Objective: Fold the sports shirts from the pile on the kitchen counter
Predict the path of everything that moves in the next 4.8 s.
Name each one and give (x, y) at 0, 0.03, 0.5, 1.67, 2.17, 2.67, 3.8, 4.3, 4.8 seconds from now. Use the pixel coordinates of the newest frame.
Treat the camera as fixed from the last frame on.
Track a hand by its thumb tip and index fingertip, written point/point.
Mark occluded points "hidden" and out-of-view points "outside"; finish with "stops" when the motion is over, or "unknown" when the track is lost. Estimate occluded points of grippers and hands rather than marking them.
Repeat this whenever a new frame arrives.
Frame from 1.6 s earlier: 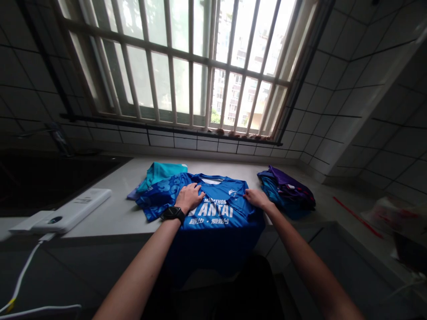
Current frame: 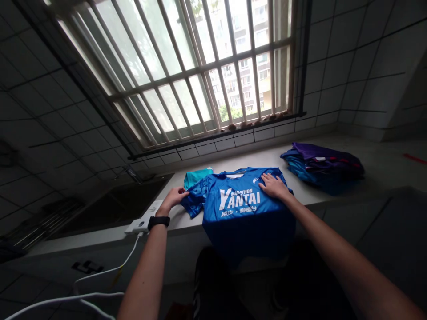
left hand: (193, 193)/(186, 195) (192, 191)/(185, 194) (202, 169)/(202, 170) (215, 185)/(219, 184) (222, 189)/(220, 185) (224, 189)/(225, 189) (224, 185)/(225, 185) (223, 184)/(224, 181) (224, 182)/(231, 173)
right hand: (260, 183)/(260, 176) (260, 184)/(260, 176) (259, 183)/(260, 176) (259, 183)/(260, 176) (259, 183)/(260, 176) (260, 180)/(262, 173) (253, 172)/(252, 171) (253, 179)/(251, 176) (252, 180)/(257, 178)

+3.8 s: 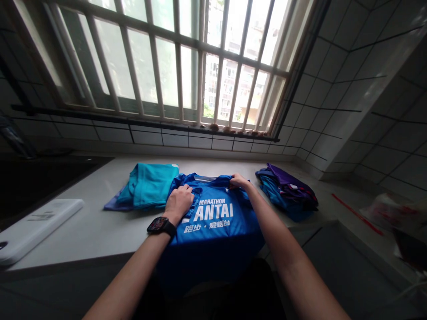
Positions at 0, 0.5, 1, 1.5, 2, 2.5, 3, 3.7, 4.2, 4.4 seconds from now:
blue marathon sports shirt: (209, 224) (211, 223) (212, 226) (212, 226) (214, 242) (213, 230) (214, 215) (216, 203) (214, 212) (217, 210)
left hand: (191, 193)/(191, 193) (190, 192)/(192, 187) (193, 190)/(204, 180) (194, 191)/(200, 190) (185, 225)/(189, 221) (190, 207)/(199, 206) (195, 183)/(201, 183) (198, 164)/(200, 163) (180, 236)/(193, 222) (184, 221)/(197, 211)
right hand: (228, 184)/(227, 183) (227, 192)/(225, 188) (229, 195)/(235, 194) (234, 205)/(233, 201) (237, 223)/(241, 217) (243, 211)/(239, 212) (239, 191)/(233, 190) (243, 171)/(241, 170) (252, 235)/(238, 220) (251, 225)/(237, 210)

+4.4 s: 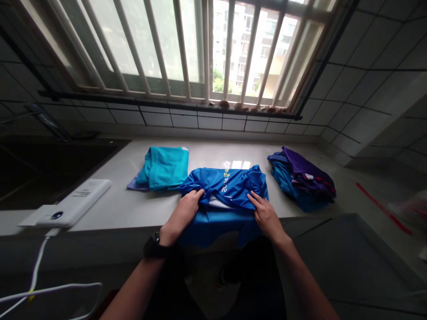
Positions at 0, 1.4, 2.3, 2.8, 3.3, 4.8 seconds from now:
blue marathon sports shirt: (224, 194) (223, 191) (223, 190) (223, 192) (227, 190) (231, 188)
left hand: (193, 202)/(206, 193) (184, 212)/(189, 213) (207, 199)/(210, 188) (209, 198)/(211, 187) (200, 205)/(202, 195) (205, 202)/(211, 196)
right hand: (256, 210)/(244, 195) (268, 205)/(258, 199) (242, 186)/(244, 176) (242, 187)/(246, 177) (244, 187)/(250, 179) (268, 203)/(257, 201)

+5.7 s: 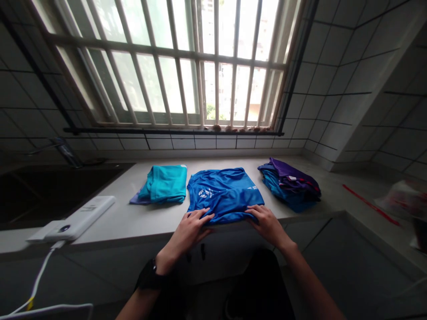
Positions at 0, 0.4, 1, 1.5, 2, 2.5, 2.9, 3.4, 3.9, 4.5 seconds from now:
blue marathon sports shirt: (223, 194) (224, 202) (224, 200) (223, 201) (226, 201) (228, 202) (229, 193) (229, 192) (230, 194) (161, 179)
left hand: (209, 227)/(215, 215) (196, 228)/(207, 226) (200, 182)/(201, 176) (215, 203)/(217, 194) (223, 209)/(216, 202) (207, 236)/(218, 214) (204, 203)/(214, 199) (226, 176)/(226, 170) (222, 192)/(222, 189) (163, 177)/(148, 174)
right hand: (247, 220)/(242, 212) (257, 225)/(248, 223) (254, 186)/(252, 178) (235, 205)/(232, 195) (238, 197)/(230, 191) (240, 233)/(222, 217) (237, 206)/(232, 207) (243, 176)/(243, 166) (241, 192)/(247, 185) (168, 150)/(161, 138)

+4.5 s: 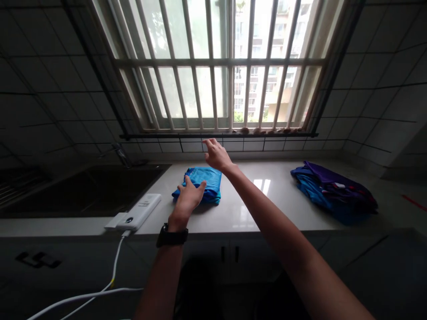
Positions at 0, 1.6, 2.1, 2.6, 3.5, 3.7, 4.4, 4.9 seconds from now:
purple sports shirt with pink stripes: (339, 185) (339, 185) (322, 174) (292, 153) (246, 193) (253, 189) stops
left hand: (203, 178)/(189, 175) (199, 183)/(199, 179) (202, 184)/(200, 179) (201, 183)/(201, 181) (227, 187)/(226, 184) (245, 197)/(246, 191) (236, 185)/(236, 183) (244, 198)/(245, 194)
right hand: (208, 153)/(201, 142) (204, 201)/(203, 198) (321, 180)/(331, 172) (296, 130)/(293, 129) (258, 182)/(256, 181) (270, 175)/(266, 176) (249, 195)/(248, 186) (255, 190)/(252, 189)

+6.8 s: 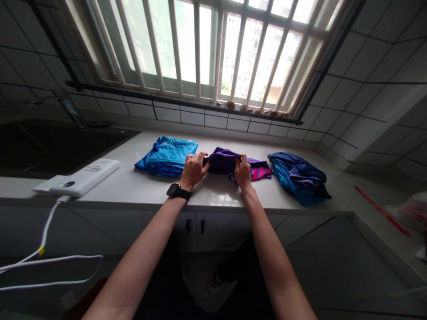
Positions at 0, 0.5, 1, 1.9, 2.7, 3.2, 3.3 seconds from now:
purple sports shirt with pink stripes: (228, 164) (237, 165) (228, 165) (226, 166) (230, 168) (228, 174) (231, 168)
left hand: (209, 163)/(209, 157) (208, 169)/(212, 167) (208, 160)/(204, 157) (202, 163)/(207, 160) (205, 164)/(208, 158) (213, 166)/(213, 165) (216, 174)/(215, 172)

